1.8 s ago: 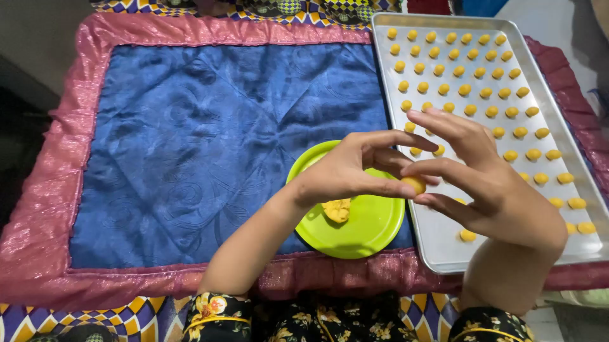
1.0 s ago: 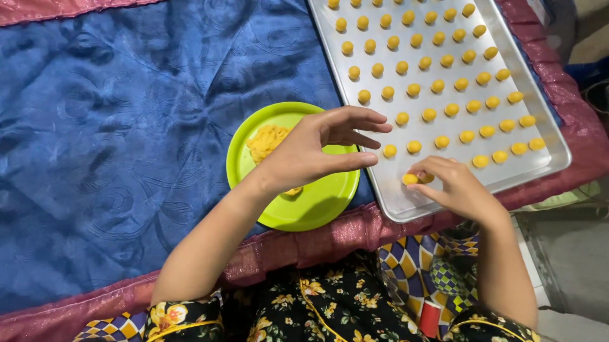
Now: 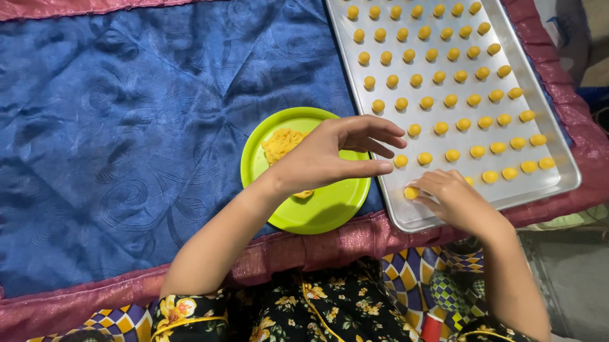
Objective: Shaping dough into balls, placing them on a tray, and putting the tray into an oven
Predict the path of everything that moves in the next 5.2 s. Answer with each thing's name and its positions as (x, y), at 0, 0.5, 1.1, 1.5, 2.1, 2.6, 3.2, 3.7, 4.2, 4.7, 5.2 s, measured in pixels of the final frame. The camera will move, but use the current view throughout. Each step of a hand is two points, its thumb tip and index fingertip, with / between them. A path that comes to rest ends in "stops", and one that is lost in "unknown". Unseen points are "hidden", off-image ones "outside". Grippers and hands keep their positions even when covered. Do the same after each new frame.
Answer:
green plate with dough and spoon: (305, 171) (305, 171) (305, 171) (304, 170) (207, 173) (149, 180) stops
metal baking tray: (445, 89) (445, 89) (445, 89) (445, 89) (445, 89) (445, 89) (445, 89) (456, 72) (418, 74) (389, 81) (355, 83)
left hand: (391, 170)/(403, 138) (336, 166)/(351, 146) (243, 165)/(242, 165) (247, 173)/(243, 171) (137, 180)/(139, 172) (57, 193)/(55, 180) (377, 157)/(373, 156) (378, 148)/(375, 145) (327, 124)/(320, 127) (291, 142)/(283, 149) (277, 163)/(262, 167)
right hand: (415, 203)/(409, 192) (415, 192)/(403, 163) (362, 173)/(353, 144) (354, 158)/(348, 131) (343, 178)/(331, 147) (348, 196)/(331, 167) (407, 232)/(392, 202) (465, 213)/(453, 184) (530, 142)/(525, 141) (498, 144)/(494, 147) (468, 122)/(476, 123)

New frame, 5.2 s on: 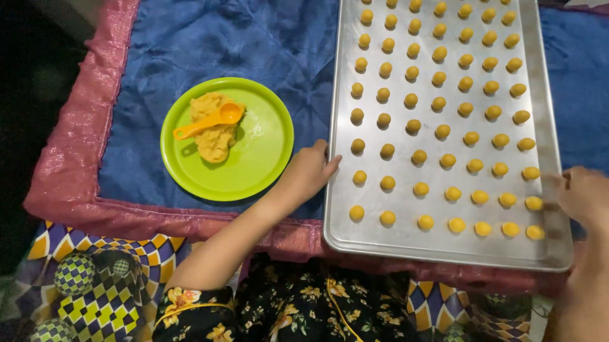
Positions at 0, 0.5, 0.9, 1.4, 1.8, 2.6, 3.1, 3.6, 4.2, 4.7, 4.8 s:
left hand: (340, 158)/(324, 158) (367, 84)/(362, 79) (356, 67)/(356, 76) (359, 75)/(356, 77) (344, 110)/(347, 111) (346, 152)/(346, 143) (350, 173)/(348, 161) (339, 162)/(340, 143) (336, 160)/(343, 140) (339, 162)/(340, 140) (341, 157)/(340, 139)
right hand: (552, 176)/(562, 180) (395, 82)/(382, 79) (385, 79)/(374, 82) (388, 82)/(377, 85) (382, 124)/(371, 120) (390, 166)/(384, 143) (375, 183)/(367, 162) (379, 189)/(382, 150) (358, 220)/(358, 212) (364, 197)/(360, 170) (361, 201)/(357, 172)

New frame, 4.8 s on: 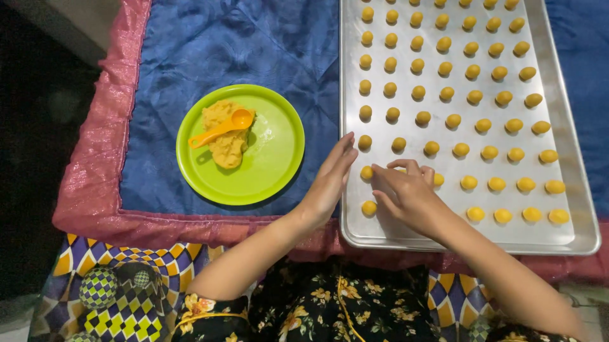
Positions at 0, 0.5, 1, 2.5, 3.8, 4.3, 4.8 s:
left hand: (355, 152)/(352, 134) (374, 134)/(365, 125) (400, 96)/(391, 99) (411, 67)/(396, 74) (409, 74)/(402, 87) (401, 128)/(390, 131) (408, 129)/(396, 133)
right hand: (377, 195)/(371, 166) (418, 156)/(423, 118) (435, 102)/(414, 105) (472, 96)/(436, 96) (438, 112)/(416, 109) (455, 144)/(432, 136) (432, 165)/(418, 146)

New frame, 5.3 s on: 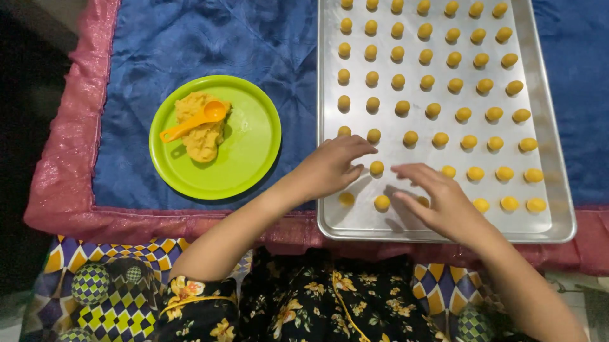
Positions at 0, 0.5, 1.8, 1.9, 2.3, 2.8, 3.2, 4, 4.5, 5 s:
metal baking tray: (431, 82) (431, 82) (431, 82) (431, 82) (431, 82) (431, 82) (431, 82) (425, 88) (420, 86) (420, 86)
yellow dough ball: (410, 139) (410, 139) (410, 139) (410, 139) (406, 140) (407, 140) (391, 139) stops
yellow dough ball: (418, 173) (418, 173) (418, 173) (418, 173) (418, 173) (418, 173) (418, 173) (418, 173) (418, 173) (396, 170)
left hand: (361, 168)/(377, 152) (368, 168)/(380, 163) (403, 95)/(401, 96) (404, 83)/(398, 89) (406, 87)/(410, 97) (411, 87)/(413, 96) (363, 56)/(378, 51) (392, 63)/(392, 61) (408, 56)/(396, 69) (379, 138)/(389, 120)
right hand: (396, 198)/(392, 171) (377, 214)/(378, 198) (472, 94)/(435, 93) (461, 96)/(429, 96) (440, 101)/(417, 101) (443, 99)/(418, 97) (443, 154)/(434, 121) (393, 242)/(407, 245) (433, 143)/(418, 125) (393, 181)/(396, 165)

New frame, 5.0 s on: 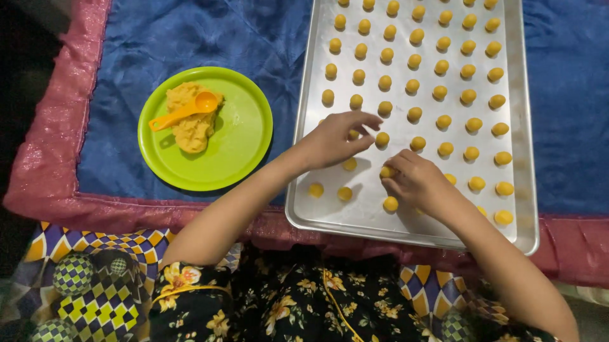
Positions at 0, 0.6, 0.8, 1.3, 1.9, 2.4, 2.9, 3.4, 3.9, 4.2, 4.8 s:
yellow dough ball: (386, 172) (374, 170) stops
yellow dough ball: (390, 204) (390, 204) (386, 206) (373, 207) (368, 204) stops
left hand: (371, 139)/(382, 122) (345, 177)/(361, 169) (348, 175)/(369, 167) (339, 173)/(361, 161) (333, 195)/(338, 199) (343, 193)/(361, 167) (400, 104)/(406, 86) (391, 90)/(386, 81) (383, 95)/(379, 77) (387, 102)/(381, 77) (389, 112)/(391, 83)
right hand: (383, 183)/(387, 167) (389, 209)/(391, 179) (390, 215)/(386, 202) (375, 218)/(376, 207) (391, 254)/(388, 226) (387, 236)/(387, 241) (422, 127)/(422, 107) (407, 125)/(408, 109) (419, 153)/(417, 133) (421, 157)/(413, 142) (404, 160)/(405, 145)

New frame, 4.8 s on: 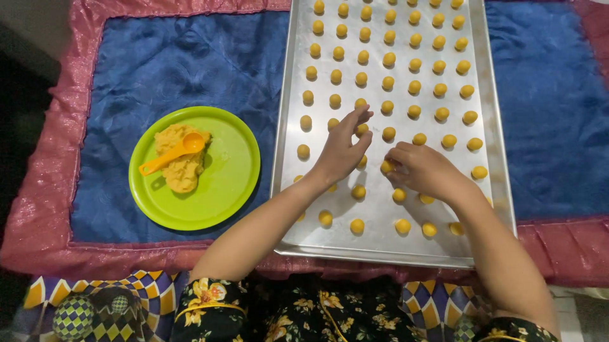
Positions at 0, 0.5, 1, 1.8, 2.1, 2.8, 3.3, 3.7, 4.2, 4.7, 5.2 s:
yellow dough ball: (399, 196) (399, 195) (383, 198) (378, 201) stops
yellow dough ball: (402, 226) (402, 226) (402, 226) (398, 229) (385, 231) (374, 230) stops
yellow dough ball: (420, 139) (420, 139) (420, 139) (420, 139) (420, 139) (420, 139) (420, 139) (420, 139) (406, 140) stops
left hand: (368, 136)/(368, 108) (361, 141)/(377, 114) (369, 150)/(384, 127) (360, 159)/(386, 140) (358, 160)/(385, 143) (360, 153)/(378, 138) (354, 136)/(370, 122) (366, 152)/(378, 140) (365, 163)/(375, 155) (363, 163)/(370, 158) (360, 160)/(369, 151)
right hand: (390, 179)/(390, 164) (401, 211)/(395, 193) (384, 213)/(384, 200) (403, 241)/(394, 223) (388, 243)/(383, 226) (370, 259)/(380, 260) (347, 249)/(354, 264) (417, 160)/(413, 140) (404, 152)/(405, 137) (399, 148)/(401, 132) (410, 184)/(402, 166)

